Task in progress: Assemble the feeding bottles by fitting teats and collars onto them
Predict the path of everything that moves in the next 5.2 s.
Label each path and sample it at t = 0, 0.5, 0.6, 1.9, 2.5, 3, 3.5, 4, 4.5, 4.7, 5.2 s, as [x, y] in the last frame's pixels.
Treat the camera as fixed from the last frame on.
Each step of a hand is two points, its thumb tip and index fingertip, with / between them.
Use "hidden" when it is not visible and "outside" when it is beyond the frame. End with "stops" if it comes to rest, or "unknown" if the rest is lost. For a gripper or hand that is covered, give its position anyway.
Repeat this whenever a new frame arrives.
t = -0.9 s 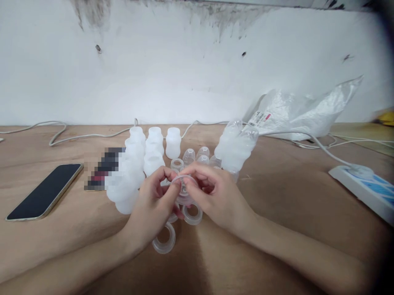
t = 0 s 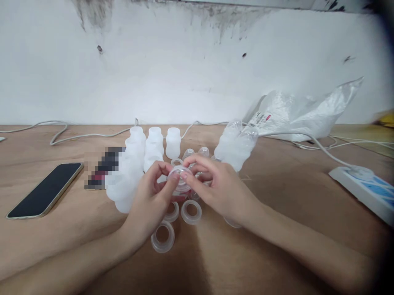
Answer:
clear collar with teat: [180, 180] [186, 182] [186, 181] [186, 185] [186, 186] [182, 180] [185, 185] [186, 189] [181, 181] [181, 183] [184, 189]
left hand: [183, 171]/[177, 177] [189, 174]/[182, 188] [187, 172]/[184, 187] [186, 175]/[182, 182] [186, 178]/[183, 188] [184, 174]/[177, 187] [186, 176]/[183, 185] [190, 181]/[185, 191] [182, 173]/[179, 185] [182, 174]/[179, 188] [182, 180]/[177, 195]
right hand: [182, 174]/[182, 173] [187, 176]/[181, 175] [186, 176]/[180, 178] [186, 177]/[173, 175] [182, 176]/[170, 176] [184, 178]/[175, 172] [185, 173]/[171, 172] [185, 176]/[171, 177] [184, 175]/[172, 171] [182, 175]/[171, 174] [183, 180]/[174, 181]

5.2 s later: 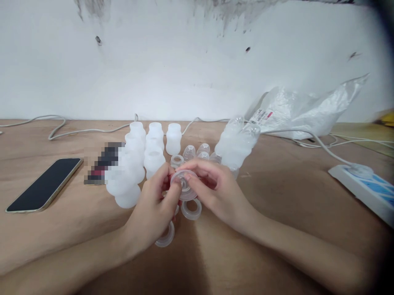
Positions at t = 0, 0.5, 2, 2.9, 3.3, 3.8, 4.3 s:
clear collar with teat: [185, 184] [184, 180] [184, 178] [183, 180] [199, 157] [195, 159] [194, 162]
left hand: [183, 175]/[177, 190] [182, 172]/[177, 185] [186, 178]/[179, 182] [181, 178]/[179, 184] [181, 194]/[174, 178] [128, 194]/[112, 187] [137, 194]/[124, 186]
right hand: [184, 175]/[175, 176] [186, 173]/[178, 174] [187, 180]/[174, 170] [187, 180]/[171, 166] [197, 159]/[185, 147] [196, 154]/[188, 145] [195, 163]/[186, 147]

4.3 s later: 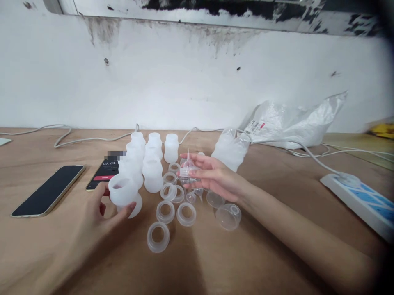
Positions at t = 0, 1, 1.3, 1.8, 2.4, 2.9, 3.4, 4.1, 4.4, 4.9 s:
clear collar with teat: [188, 170] [194, 153] [193, 161] [191, 166] [189, 168] [192, 169] [192, 173] [192, 169] [194, 178] [193, 172]
frosted white feeding bottle: [125, 196] [175, 187] [179, 188] [176, 197] [176, 197] [178, 198] [177, 202] [177, 199] [177, 203] [176, 204]
left hand: [135, 199]/[123, 192] [182, 196]/[177, 186] [186, 195]/[181, 185] [187, 194]/[185, 191] [186, 199]/[178, 191] [188, 200]/[178, 193] [189, 204]/[179, 198] [190, 199]/[181, 194] [188, 207]/[178, 200] [190, 198]/[183, 199]
right hand: [188, 171]/[181, 156] [199, 161]/[195, 138] [199, 170]/[190, 145] [196, 178]/[184, 148] [185, 179]/[177, 164] [185, 181]/[179, 162] [188, 187]/[180, 165] [200, 187]/[183, 142] [184, 187]/[183, 173] [190, 185]/[180, 171]

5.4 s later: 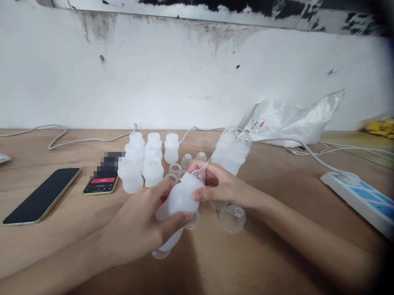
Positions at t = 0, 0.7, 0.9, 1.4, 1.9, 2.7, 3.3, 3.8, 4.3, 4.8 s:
clear collar with teat: [196, 179] [205, 176] [201, 175] [196, 168] [195, 171] [170, 191] [177, 199] [182, 201] [194, 195] [196, 196]
frosted white feeding bottle: [177, 210] [179, 216] [178, 210] [177, 191] [175, 194] [139, 211] [146, 213] [151, 212] [162, 204] [161, 203]
clear dome cap: [232, 218] [232, 218] [232, 218] [232, 218] [232, 218] [209, 183] [203, 193] [199, 198] [206, 193] [208, 195]
left hand: [193, 209]/[179, 208] [197, 202]/[200, 210] [197, 202]/[194, 203] [196, 197]/[188, 191] [193, 200]/[185, 191] [148, 219]/[150, 195] [151, 223]/[153, 199] [152, 224]/[148, 200] [148, 223]/[149, 195] [146, 221]/[146, 187]
right hand: [189, 198]/[192, 182] [207, 191]/[188, 174] [201, 187]/[189, 173] [197, 189]/[187, 168] [201, 185]/[195, 169] [213, 188]/[205, 174] [206, 204]/[199, 181] [201, 208]/[194, 185] [205, 205]/[202, 184] [206, 204]/[207, 184]

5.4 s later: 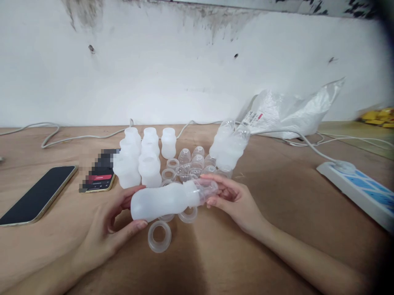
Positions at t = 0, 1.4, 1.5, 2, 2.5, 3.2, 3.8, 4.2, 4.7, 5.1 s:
clear collar with teat: [194, 193] [198, 194] [212, 190] [287, 140] [254, 153] [252, 155] stops
frosted white feeding bottle: [160, 202] [163, 204] [174, 202] [266, 161] [244, 170] [240, 170] stops
clear dome cap: [206, 191] [211, 192] [228, 187] [298, 132] [259, 146] stops
left hand: [142, 218]/[144, 188] [146, 223]/[147, 190] [152, 232]/[147, 187] [149, 217]/[153, 196] [151, 218]/[155, 201] [150, 217]/[155, 202] [151, 218]/[156, 204] [159, 260]/[163, 232] [157, 248]/[160, 248] [158, 243]/[161, 242]
right hand: [202, 199]/[199, 178] [205, 208]/[205, 183] [220, 200]/[219, 173] [277, 143]/[291, 121] [250, 151]/[259, 141] [245, 155]/[255, 141] [247, 152]/[258, 136] [222, 206]/[214, 206] [205, 193]/[195, 185] [200, 191]/[197, 189]

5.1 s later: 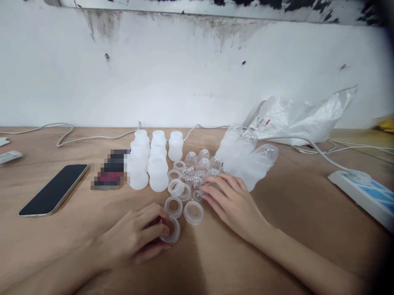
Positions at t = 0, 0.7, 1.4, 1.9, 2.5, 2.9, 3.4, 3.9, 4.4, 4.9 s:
clear screw collar: [170, 230] [169, 216] [174, 200] [175, 192] [175, 194] [183, 192] [183, 188] [185, 191] stops
clear silicone teat: [198, 195] [204, 194] [197, 182] [194, 206] [179, 197] [183, 194] [184, 190] [185, 192] [184, 195] [183, 191]
left hand: [165, 241]/[169, 240] [161, 225]/[167, 224] [170, 202]/[176, 212] [167, 194]/[174, 197] [179, 202]/[178, 191] [185, 193]/[187, 188] [186, 190]/[181, 184] [185, 192]/[188, 185] [183, 187]/[185, 196] [184, 182]/[182, 192]
right hand: [207, 193]/[203, 191] [216, 195]/[208, 184] [199, 195]/[195, 180] [198, 204]/[187, 196] [180, 196]/[186, 194] [186, 191]/[184, 184] [189, 189]/[184, 181] [190, 190]/[187, 186] [187, 188]/[188, 193] [184, 184]/[184, 189]

